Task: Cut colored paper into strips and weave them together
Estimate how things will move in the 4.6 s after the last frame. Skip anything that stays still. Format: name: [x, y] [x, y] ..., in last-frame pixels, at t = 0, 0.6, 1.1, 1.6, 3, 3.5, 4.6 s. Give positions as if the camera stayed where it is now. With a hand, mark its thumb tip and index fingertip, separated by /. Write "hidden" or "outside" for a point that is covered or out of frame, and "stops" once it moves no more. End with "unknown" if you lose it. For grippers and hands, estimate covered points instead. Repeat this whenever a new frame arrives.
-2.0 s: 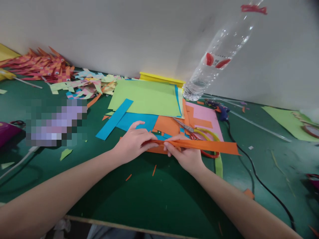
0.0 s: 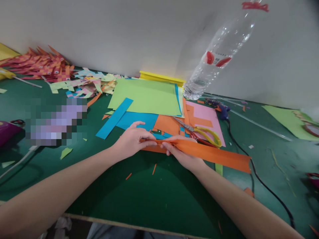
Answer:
folded orange paper strip: [198, 150] [199, 150] [199, 148] [197, 143] [182, 135] [181, 135] [176, 132]
left hand: [159, 142]/[155, 146] [160, 142]/[154, 146] [160, 142]/[153, 148] [158, 141]/[151, 147] [153, 134]/[151, 136] [153, 135]/[150, 139] [149, 131]/[145, 137]
right hand: [163, 142]/[162, 145] [164, 141]/[164, 146] [165, 139]/[167, 147] [167, 137]/[167, 144] [172, 132]/[171, 138] [173, 132]/[173, 141] [177, 130]/[176, 140]

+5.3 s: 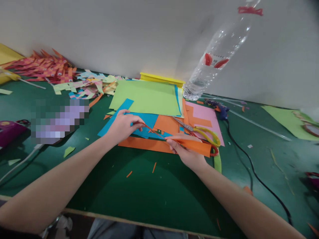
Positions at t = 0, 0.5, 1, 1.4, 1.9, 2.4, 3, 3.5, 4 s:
folded orange paper strip: [167, 138] [168, 134] [172, 129] [174, 127] [168, 133] [161, 137] [157, 132] stops
left hand: [146, 123]/[143, 129] [145, 122]/[141, 128] [151, 133]/[144, 137] [149, 129]/[149, 129] [156, 138]/[156, 127] [150, 129]/[149, 131] [146, 124]/[144, 127] [147, 126]/[144, 129] [149, 131]/[144, 135]
right hand: [168, 139]/[165, 142] [171, 135]/[169, 143] [181, 126]/[181, 139] [183, 124]/[182, 138] [172, 134]/[169, 137] [169, 144]/[164, 137] [171, 141]/[166, 136] [175, 131]/[174, 136] [179, 127]/[180, 137]

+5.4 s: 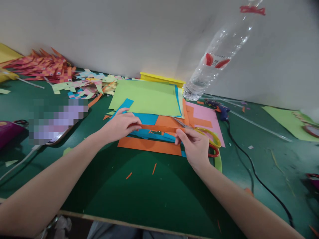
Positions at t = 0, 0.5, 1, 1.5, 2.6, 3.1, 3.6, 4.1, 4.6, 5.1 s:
folded orange paper strip: [155, 127] [152, 131] [149, 137] [153, 146] [153, 131] [153, 121] [152, 113] [153, 113] [142, 142] [142, 143]
left hand: [142, 126]/[138, 130] [148, 133]/[149, 124] [149, 133]/[148, 137] [154, 142]/[151, 146] [148, 130]/[144, 133] [137, 117]/[132, 123] [130, 108]/[126, 115] [126, 102]/[121, 112] [127, 104]/[129, 102] [154, 147]/[159, 141]
right hand: [178, 130]/[175, 136] [169, 139]/[164, 138] [166, 143]/[161, 143] [163, 146]/[158, 147] [170, 135]/[168, 137] [178, 129]/[176, 131] [181, 125]/[183, 131] [184, 123]/[185, 130] [171, 134]/[176, 142] [171, 137]/[179, 148]

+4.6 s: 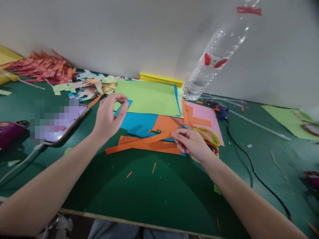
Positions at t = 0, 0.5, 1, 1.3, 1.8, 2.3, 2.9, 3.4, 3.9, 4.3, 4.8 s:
folded orange paper strip: [142, 141] [141, 142] [145, 145] [147, 144] [148, 145] [148, 145] [148, 147] [148, 147] [149, 147] [152, 143] [153, 143]
scissors with red and yellow handles: [195, 130] [195, 130] [195, 130] [193, 131] [194, 128] [202, 127] [200, 129] [199, 130] [199, 131] [194, 141] [192, 146]
left hand: [127, 104]/[128, 102] [154, 147]/[158, 140] [150, 143]/[157, 140] [151, 141]/[157, 140] [153, 144]/[160, 142] [152, 143]/[162, 141] [155, 148]/[164, 144] [157, 152]/[167, 145] [156, 151]/[167, 145] [154, 144]/[161, 136] [153, 145]/[159, 140]
right hand: [170, 134]/[175, 141] [170, 136]/[178, 146] [206, 130]/[208, 128] [197, 139]/[196, 129] [199, 136]/[199, 128] [203, 138]/[206, 126] [202, 139]/[203, 128] [202, 139]/[203, 128] [202, 140]/[202, 129] [198, 151]/[195, 137] [198, 154]/[192, 139]

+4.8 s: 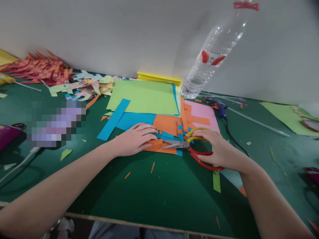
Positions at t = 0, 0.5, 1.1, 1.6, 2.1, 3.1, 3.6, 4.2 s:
scissors with red and yellow handles: [190, 145] [189, 145] [189, 144] [188, 144] [190, 145] [185, 145] [183, 146] [191, 145]
left hand: [152, 145]/[157, 140] [146, 141]/[160, 141] [146, 141]/[160, 142] [147, 141]/[160, 142] [148, 142]/[160, 142] [146, 140]/[160, 142] [145, 140]/[160, 142] [151, 139]/[159, 134]

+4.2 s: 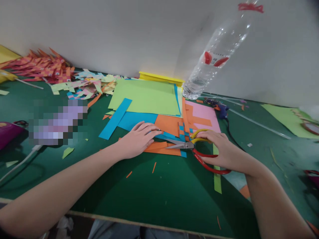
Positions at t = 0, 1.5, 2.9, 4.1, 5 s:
scissors with red and yellow handles: [192, 145] [184, 149] [193, 145] [182, 148] [179, 144]
left hand: [153, 139]/[161, 134] [150, 143]/[164, 145] [150, 144]/[156, 131] [150, 141]/[162, 142] [150, 143]/[161, 141]
right hand: [199, 155]/[194, 139] [192, 156]/[185, 144] [200, 154]/[195, 138] [188, 156]/[184, 142] [187, 149]/[179, 136]

